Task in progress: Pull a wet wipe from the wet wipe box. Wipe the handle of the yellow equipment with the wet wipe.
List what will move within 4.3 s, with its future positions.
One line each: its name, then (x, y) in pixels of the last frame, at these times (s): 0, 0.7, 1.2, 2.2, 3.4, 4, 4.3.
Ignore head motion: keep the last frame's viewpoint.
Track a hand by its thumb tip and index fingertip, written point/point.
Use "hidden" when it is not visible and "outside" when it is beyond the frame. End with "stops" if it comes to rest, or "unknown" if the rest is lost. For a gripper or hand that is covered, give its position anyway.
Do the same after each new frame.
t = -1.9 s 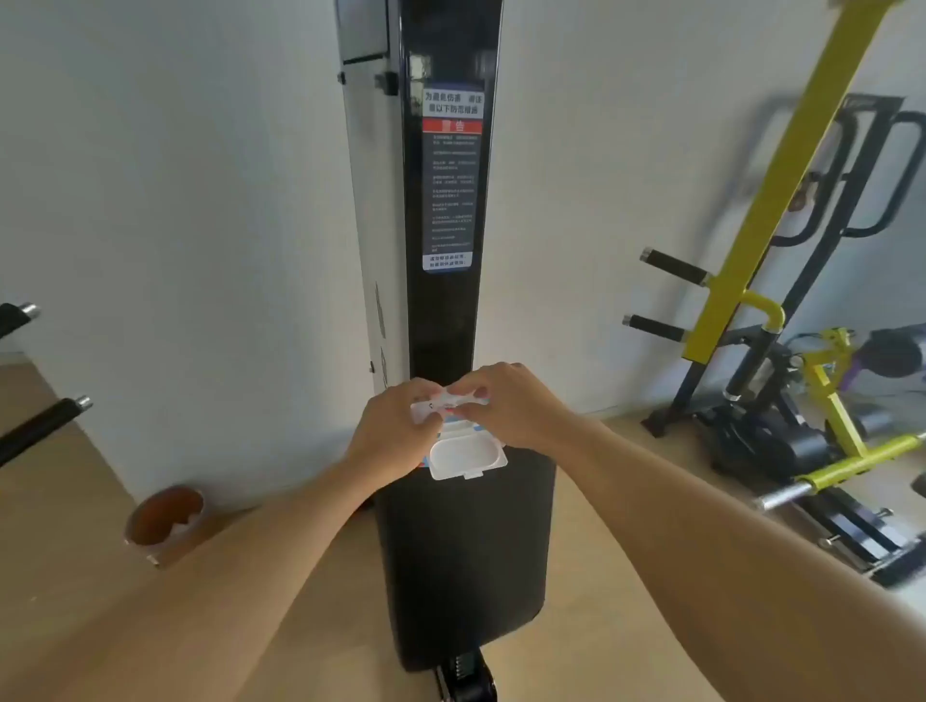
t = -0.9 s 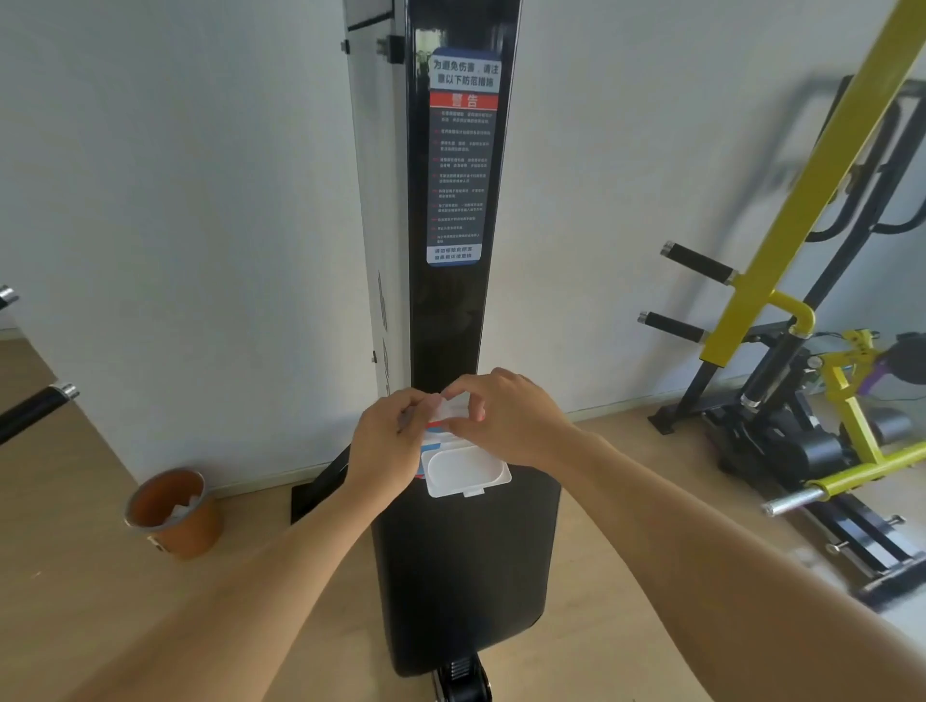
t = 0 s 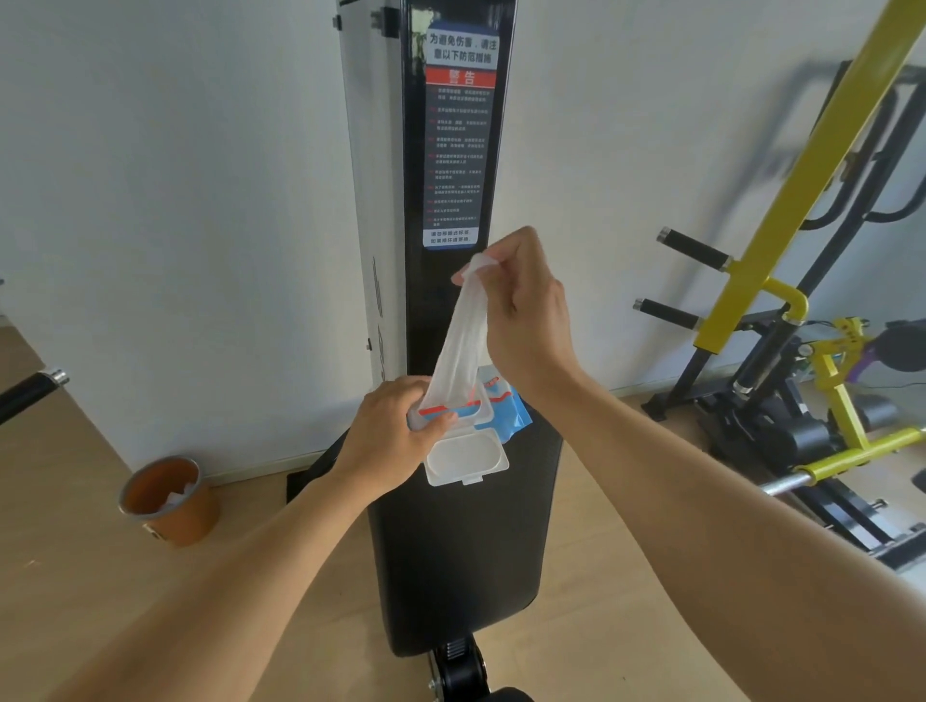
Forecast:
blue wet wipe pack with white flip lid: (475, 412) (449, 417) (453, 418) (469, 421) (476, 409) (459, 411) (459, 411)
white wet wipe: (462, 340) (557, 475) (528, 479) (572, 506) (566, 473) (689, 536) (813, 683)
left hand: (456, 410)/(439, 387) (457, 413)/(429, 383) (463, 429)/(438, 366) (454, 396)/(436, 360) (451, 379)/(434, 352) (656, 530)/(671, 530) (794, 595)/(789, 614)
right hand: (500, 266)/(491, 265) (463, 391)/(452, 397) (471, 387)/(450, 370) (492, 408)/(494, 374) (521, 367)/(517, 368) (688, 460)/(691, 483) (847, 589)/(840, 607)

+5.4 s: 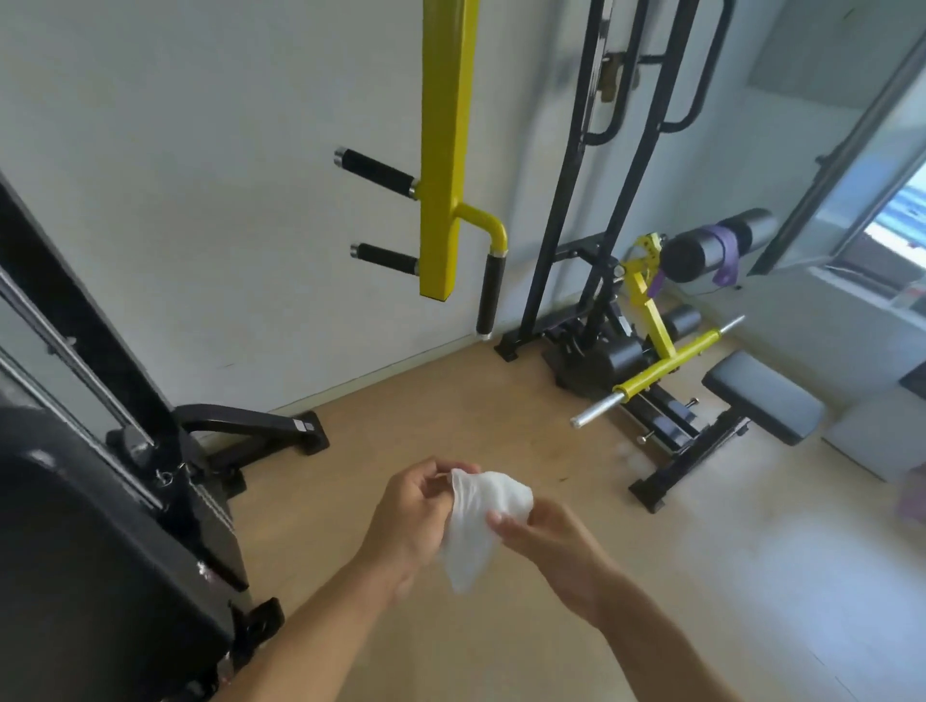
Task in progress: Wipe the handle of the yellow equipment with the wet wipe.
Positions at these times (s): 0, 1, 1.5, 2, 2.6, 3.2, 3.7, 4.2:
white wet wipe: (479, 521) (501, 273) (492, 277) (494, 288) (496, 263) (496, 277) (494, 290) (488, 283)
left hand: (454, 489)/(482, 475) (483, 300)/(491, 254) (485, 241)/(500, 207) (476, 227)/(501, 209) (477, 231)/(503, 210) (478, 232)/(506, 209) (472, 244)/(507, 211) (468, 246)/(484, 223)
right hand: (485, 509)/(466, 508) (489, 280)/(502, 277) (475, 268)/(480, 267) (485, 291)/(495, 278) (480, 256)/(487, 258) (478, 273)/(487, 267) (479, 284)/(484, 282) (471, 278)/(483, 272)

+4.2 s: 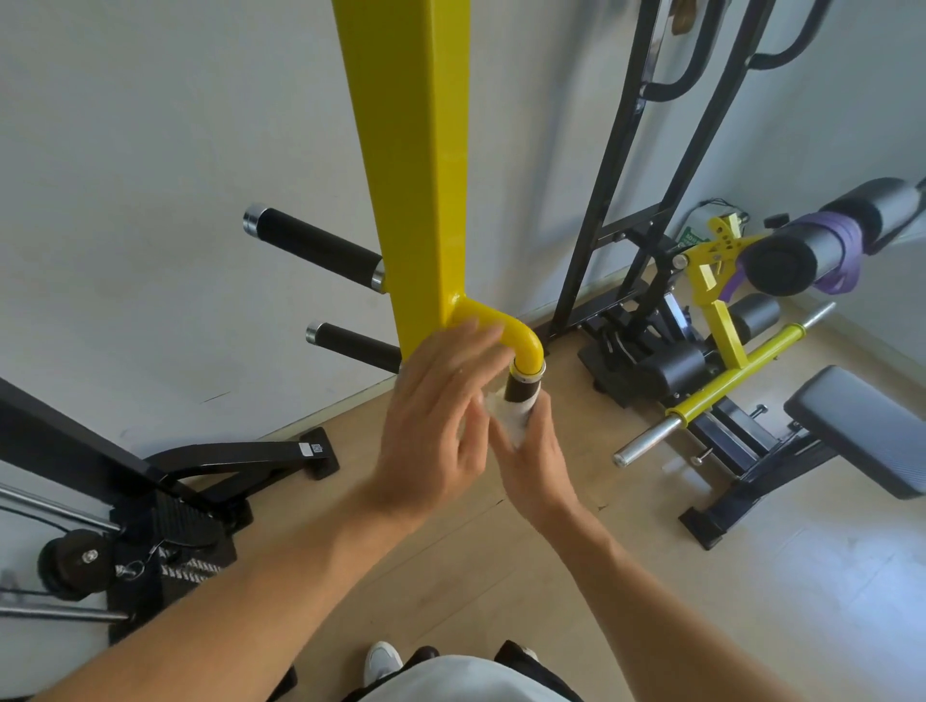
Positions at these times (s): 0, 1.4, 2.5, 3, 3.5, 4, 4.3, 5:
white wet wipe: (511, 414) (519, 413) (317, 403) (335, 350) (368, 354) (399, 358) (366, 353) (405, 356)
left hand: (474, 390)/(502, 351) (513, 420)/(535, 392) (314, 402)/(294, 391) (345, 354)/(351, 328) (373, 374)/(370, 365) (375, 375)/(383, 355) (348, 372)/(354, 341) (391, 361)/(394, 352)
right hand: (484, 409)/(503, 390) (513, 427)/(517, 393) (331, 377)/(326, 374) (345, 344)/(342, 317) (373, 362)/(371, 369) (364, 419)/(373, 423) (343, 392)/(346, 395) (352, 352)/(350, 352)

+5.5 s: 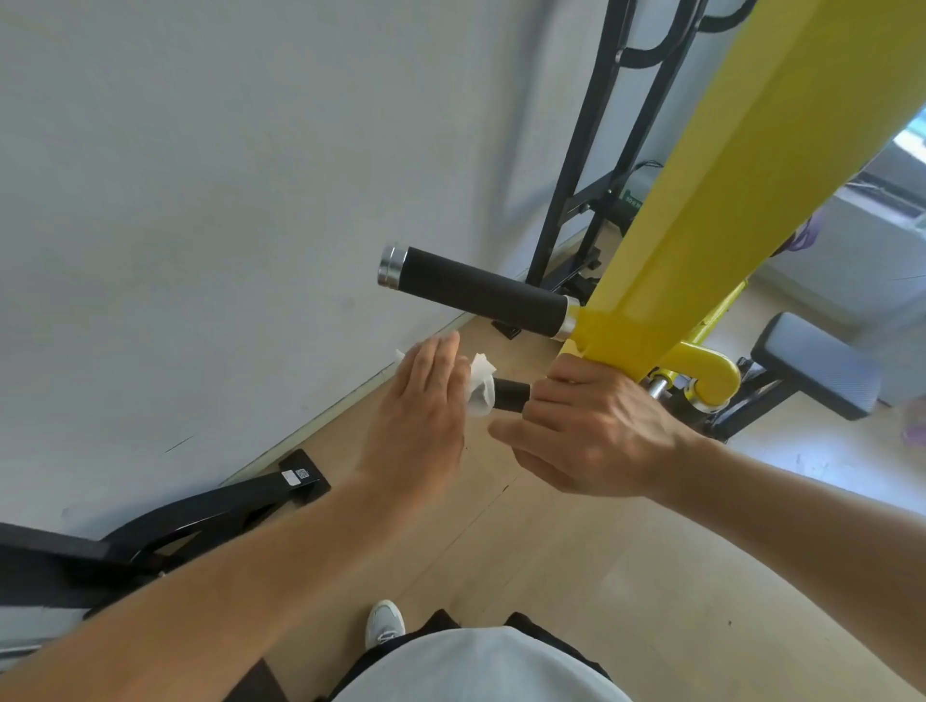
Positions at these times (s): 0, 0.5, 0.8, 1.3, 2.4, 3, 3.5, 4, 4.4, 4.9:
white wet wipe: (476, 382) (441, 371) (502, 378) (432, 372) (441, 367) (431, 345) (457, 319) (476, 296) (493, 292) (523, 315)
left hand: (458, 420)/(461, 356) (435, 428)/(436, 351) (477, 416)/(488, 356) (437, 378)/(445, 355) (431, 382)/(434, 355) (441, 337)/(433, 284) (474, 358)/(489, 293) (499, 283)/(467, 260) (489, 302)/(500, 259) (513, 303)/(507, 317)
right hand: (511, 422)/(505, 421) (511, 415)/(505, 416) (515, 411)/(509, 412) (505, 420)/(497, 417) (516, 408)/(510, 406) (489, 397)/(481, 403) (515, 325)/(500, 335) (528, 293)/(522, 294) (519, 300)/(511, 296) (537, 297)/(523, 302)

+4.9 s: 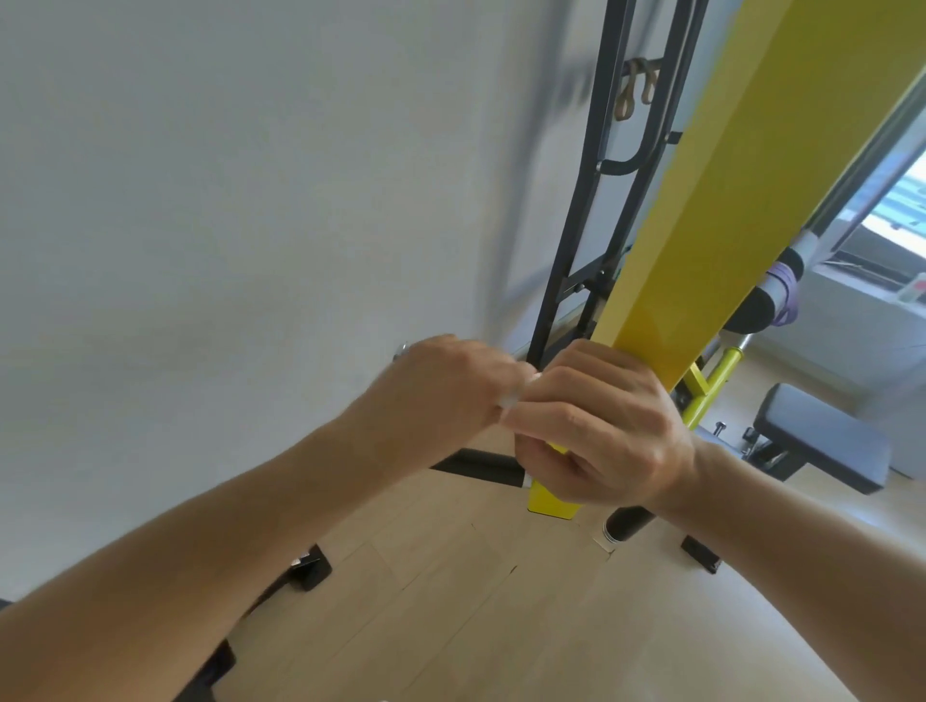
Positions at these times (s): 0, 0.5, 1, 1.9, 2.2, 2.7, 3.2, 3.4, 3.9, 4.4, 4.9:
white wet wipe: (509, 401) (461, 377) (439, 383) (515, 433) (461, 380) (502, 398) (492, 399) (538, 424) (536, 426) (505, 408) hidden
left hand: (501, 390)/(496, 403) (437, 397)/(441, 375) (429, 403)/(433, 350) (568, 401)/(501, 399) (432, 396)/(481, 360) (520, 390)/(497, 393) (457, 405)/(473, 380) (507, 418)/(510, 412) (535, 424)/(505, 415) (477, 392)/(480, 399) (464, 387)/(459, 384)
right hand: (516, 390)/(504, 396) (530, 403)/(534, 400) (485, 393)/(505, 380) (559, 393)/(572, 408) (555, 386)/(570, 394) (559, 375)/(577, 391) (546, 386)/(575, 398) (560, 375)/(587, 398) (538, 385)/(565, 397) (513, 366)/(539, 377) (512, 369)/(538, 379)

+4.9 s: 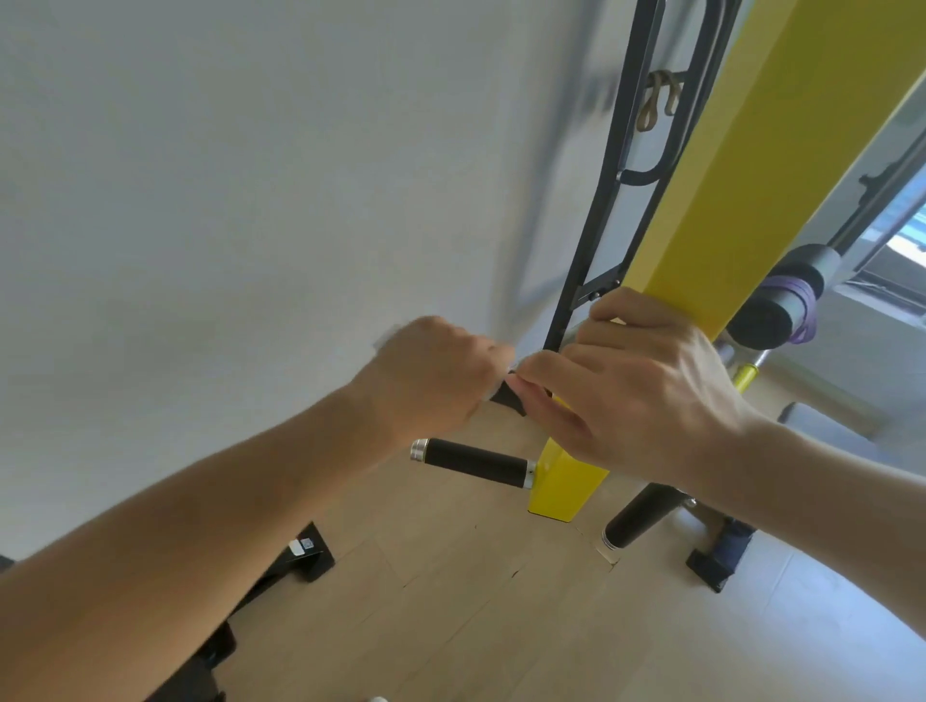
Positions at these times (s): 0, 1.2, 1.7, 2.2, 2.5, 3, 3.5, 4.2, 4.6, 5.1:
white wet wipe: hidden (451, 369) (493, 339) (436, 355) (390, 335) (437, 370) (422, 359) (464, 370) (449, 356) (503, 375)
left hand: (478, 382)/(473, 378) (434, 395)/(454, 341) (565, 384)/(571, 377) (452, 390)/(461, 354) (420, 330)/(419, 331) (492, 409)/(425, 290) (421, 363)/(406, 300) (431, 352)/(435, 297) (420, 348)/(433, 295) (441, 352)/(444, 295)
right hand: (526, 362)/(551, 375) (530, 365)/(564, 384) (561, 394)/(581, 397) (556, 398)/(573, 404) (538, 389)/(558, 399) (442, 369)/(435, 327) (439, 361)/(427, 326) (484, 408)/(491, 330) (439, 381)/(463, 361) (479, 448)/(530, 353)

